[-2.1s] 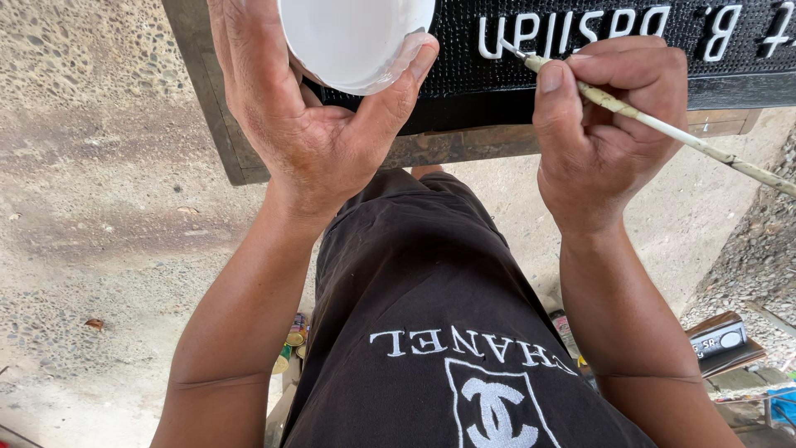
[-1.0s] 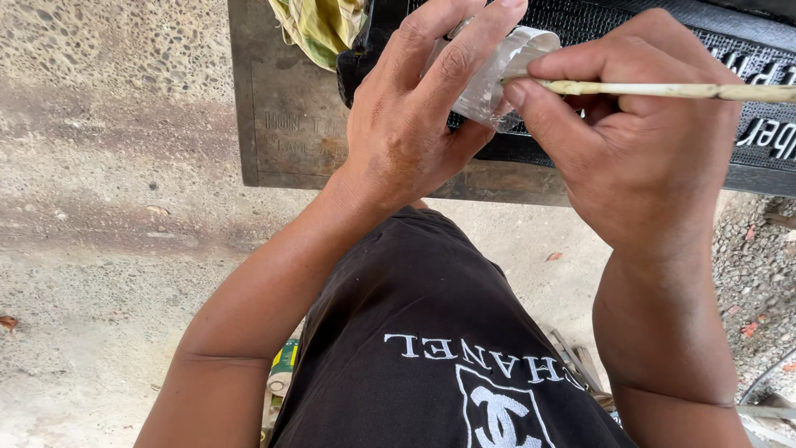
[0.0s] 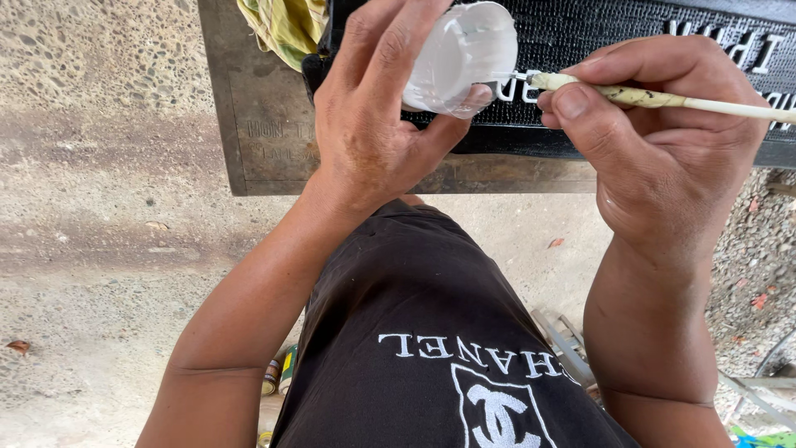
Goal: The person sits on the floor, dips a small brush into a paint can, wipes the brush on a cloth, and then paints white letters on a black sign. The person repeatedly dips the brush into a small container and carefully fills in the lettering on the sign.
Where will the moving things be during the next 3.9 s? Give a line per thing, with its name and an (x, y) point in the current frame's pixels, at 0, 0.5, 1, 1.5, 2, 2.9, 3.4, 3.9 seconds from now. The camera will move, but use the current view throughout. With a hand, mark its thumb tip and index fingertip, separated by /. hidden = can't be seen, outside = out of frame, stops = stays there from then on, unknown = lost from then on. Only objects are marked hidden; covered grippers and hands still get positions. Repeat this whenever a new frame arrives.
small plastic cup of white paint: (460, 60) (412, 61) (406, 65) stops
thin paintbrush with taped white handle: (665, 101) (663, 155) (644, 163) (642, 159) (643, 160) (644, 162) (641, 166) (640, 167)
left hand: (461, 102)/(435, 12) (451, 102)/(385, 6) (438, 115)/(379, 9) (437, 119)/(370, 11) (437, 119)/(369, 13) (426, 126)/(357, 15) (423, 124)/(358, 18) (430, 122)/(360, 15)
right hand: (593, 76)/(606, 75) (625, 110)/(630, 115) (573, 106)/(585, 118) (573, 106)/(589, 116) (576, 109)/(592, 119) (579, 110)/(593, 123) (573, 117)/(589, 128) (573, 122)/(589, 133)

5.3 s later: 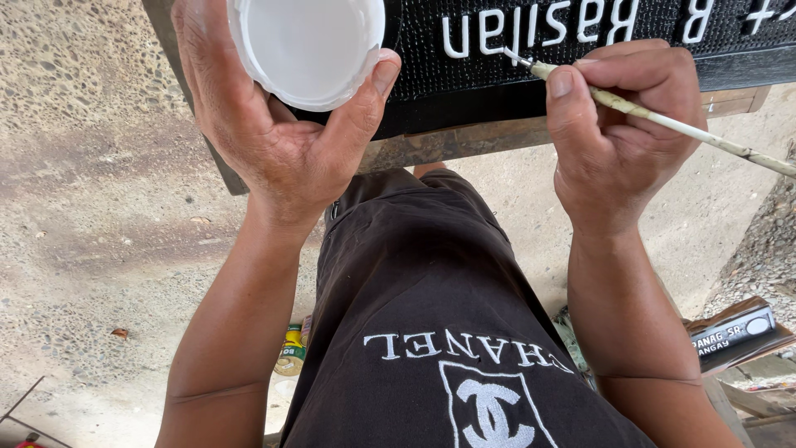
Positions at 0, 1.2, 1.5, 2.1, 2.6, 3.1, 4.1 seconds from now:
small plastic cup of white paint: (307, 39) (368, 26) (378, 20) (371, 18) (321, 35) (310, 47) (311, 48)
thin paintbrush with taped white handle: (654, 117) outside outside (627, 20) (681, 71) (637, 91) (646, 85)
left hand: (381, 84)/outside (390, 67)/outside (404, 59)/outside (396, 66)/outside (391, 64)/outside (381, 81)/outside (381, 87)/outside
right hand: (561, 65)/(588, 76) (414, 23)/(427, 13) (462, 5)/(493, 4) (521, 11)/outside (625, 31)/(625, 41) (546, 48)/(564, 46) (566, 40)/(581, 45)

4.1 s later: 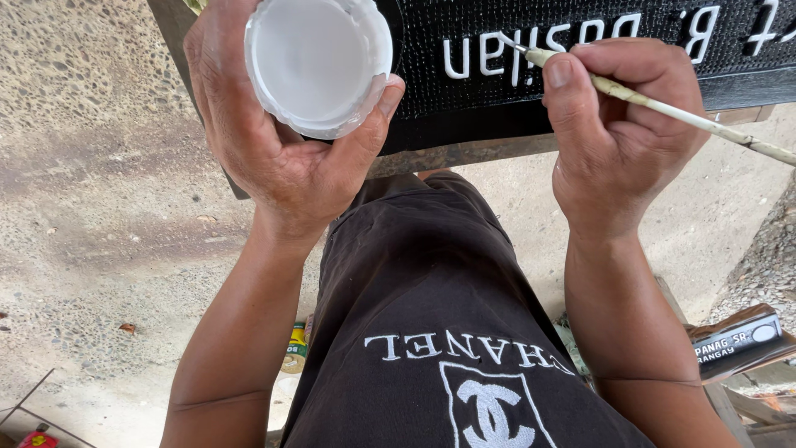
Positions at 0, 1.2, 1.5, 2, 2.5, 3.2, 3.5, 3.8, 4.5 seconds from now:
small plastic cup of white paint: (318, 63) (318, 62) (317, 61) (320, 63) (319, 60) (404, 23) (403, 21) (400, 18) (374, 34)
thin paintbrush with taped white handle: (652, 102) (654, 106) (655, 110) (643, 115) (657, 108) outside outside outside (732, 50)
left hand: (387, 100)/(261, 13) (383, 107)/(263, 19) (386, 101)/(256, 21) (389, 103)/(268, 20) (389, 100)/(266, 11) (412, 70)/outside (413, 69)/outside (422, 71)/outside (423, 67)/outside
right hand: (571, 55)/(586, 61) (572, 58)/(588, 67) (571, 65)/(588, 76) (554, 68)/(574, 75) (583, 63)/(596, 74) (491, 31)/(503, 21) (447, 13)/(452, 11) outside (697, 25)/(692, 38)

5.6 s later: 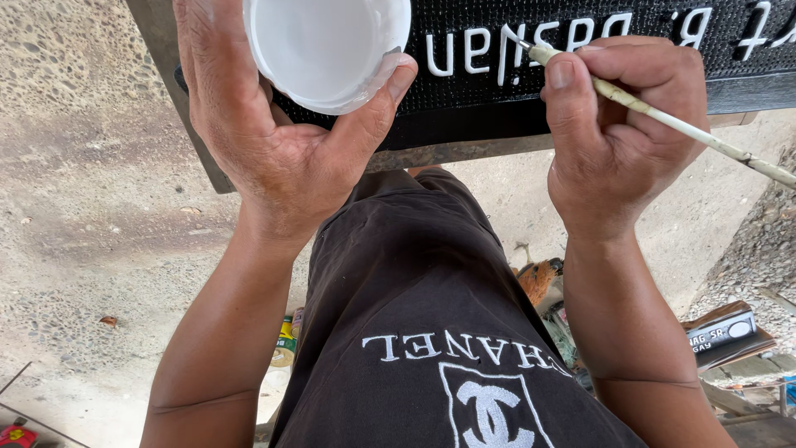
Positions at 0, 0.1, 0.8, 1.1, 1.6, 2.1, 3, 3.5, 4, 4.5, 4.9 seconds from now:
small plastic cup of white paint: (327, 40) (326, 40) (328, 41) (330, 44) (329, 47) (331, 46) (398, 38) (393, 32) (365, 50) (355, 62) (355, 63)
thin paintbrush with taped white handle: (655, 115) (656, 113) (654, 110) (652, 108) (651, 114) (656, 115) (589, 29) (662, 31) (693, 127) (659, 123) (659, 124)
left hand: (376, 103)/outside (377, 103)/outside (378, 101)/outside (381, 101)/outside (385, 99)/outside (383, 100)/outside (397, 78)/(346, 8) (410, 84)/outside (395, 91)/(293, 1) (392, 96)/(286, 3) (400, 94)/(292, 7)
right hand: (574, 56)/(593, 67) (572, 55)/(592, 65) (571, 59)/(591, 68) (571, 60)/(594, 70) (567, 64)/(589, 79) (573, 72)/(600, 81) (450, 53)/(465, 32) (583, 13)/(594, 17) (613, 67)/(632, 67) (576, 71)/(597, 79) (575, 75)/(601, 76)

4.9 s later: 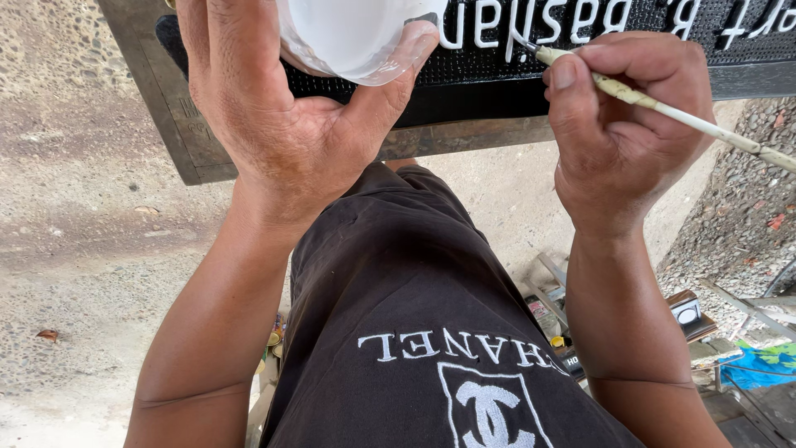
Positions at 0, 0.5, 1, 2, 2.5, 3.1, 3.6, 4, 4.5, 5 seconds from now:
small plastic cup of white paint: (358, 26) (357, 24) (356, 21) (343, 4) outside outside outside outside (316, 1) (320, 7)
thin paintbrush with taped white handle: (657, 106) (658, 101) (660, 105) (660, 115) (657, 15) outside outside (747, 48) (672, 113) (670, 111)
left hand: (401, 67)/outside (397, 69)/outside (399, 66)/outside (379, 73)/outside (407, 50)/outside (420, 48)/outside (418, 49)/outside (412, 40)/outside (373, 72)/outside (364, 83)/outside
right hand: (576, 57)/(601, 58) (578, 55)/(605, 60) (577, 61)/(602, 70) (576, 68)/(598, 78) (549, 27)/(575, 16) outside outside (713, 25)/(708, 37) (589, 49)/(608, 55) (585, 44)/(610, 49)

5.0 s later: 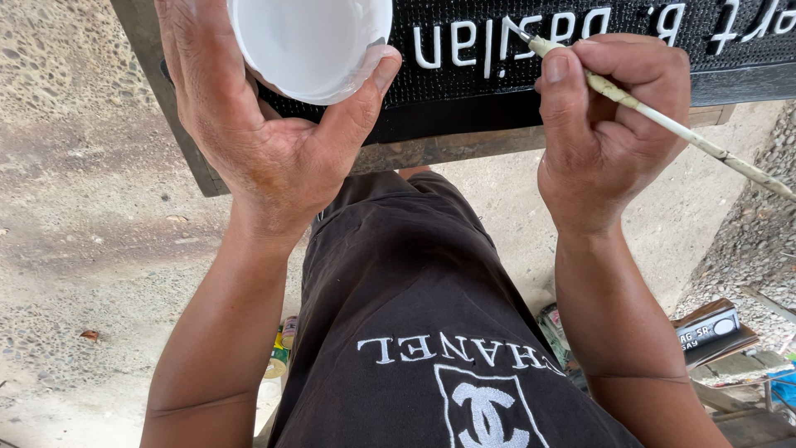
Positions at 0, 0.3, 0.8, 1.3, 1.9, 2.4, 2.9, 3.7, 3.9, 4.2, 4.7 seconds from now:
small plastic cup of white paint: (310, 34) (311, 32) (308, 34) (309, 33) (306, 31) (306, 26) (340, 29) (392, 26) (388, 19) (379, 16) (347, 26)
thin paintbrush with taped white handle: (653, 115) (655, 109) (653, 108) (652, 108) (652, 109) (656, 107) (678, 99) (587, 2) (620, 12) (649, 15) (751, 48)
left hand: (357, 99)/outside (358, 96)/outside (364, 93)/outside (366, 87)/outside (364, 87)/outside (362, 85)/outside (381, 77)/outside (398, 77)/outside (406, 71)/outside (401, 70)/outside (395, 62)/outside
right hand: (566, 53)/(591, 56) (571, 51)/(594, 58) (567, 51)/(588, 57) (568, 53)/(588, 63) (566, 59)/(587, 72) (571, 59)/(595, 68) (626, 56)/(645, 66) (434, 22)/(458, 25) (523, 5)/(539, 4) (574, 8)/(581, 13) (732, 33)/(714, 45)

